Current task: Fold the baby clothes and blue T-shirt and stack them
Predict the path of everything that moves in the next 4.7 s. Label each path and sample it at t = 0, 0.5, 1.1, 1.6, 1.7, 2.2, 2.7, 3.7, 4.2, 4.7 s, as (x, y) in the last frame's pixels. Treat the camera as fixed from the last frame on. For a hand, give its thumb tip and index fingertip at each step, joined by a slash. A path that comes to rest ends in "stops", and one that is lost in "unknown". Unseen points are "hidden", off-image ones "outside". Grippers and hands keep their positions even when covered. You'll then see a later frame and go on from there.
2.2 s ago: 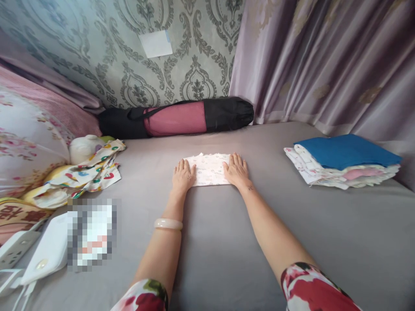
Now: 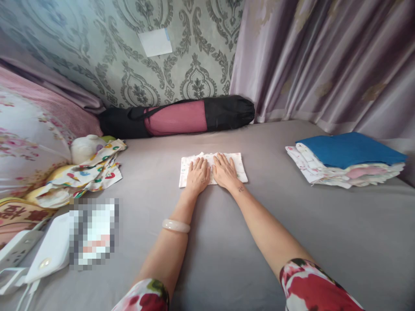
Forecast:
left hand: (208, 168)/(207, 160) (205, 169)/(209, 163) (159, 165)/(161, 163) stops
right hand: (214, 166)/(214, 157) (209, 169)/(209, 160) (201, 166)/(204, 156) (200, 166)/(204, 157) (200, 166)/(203, 157) (193, 164)/(198, 156) (188, 165)/(193, 158) (178, 168)/(180, 160) (180, 167)/(182, 160) (195, 166)/(197, 159)

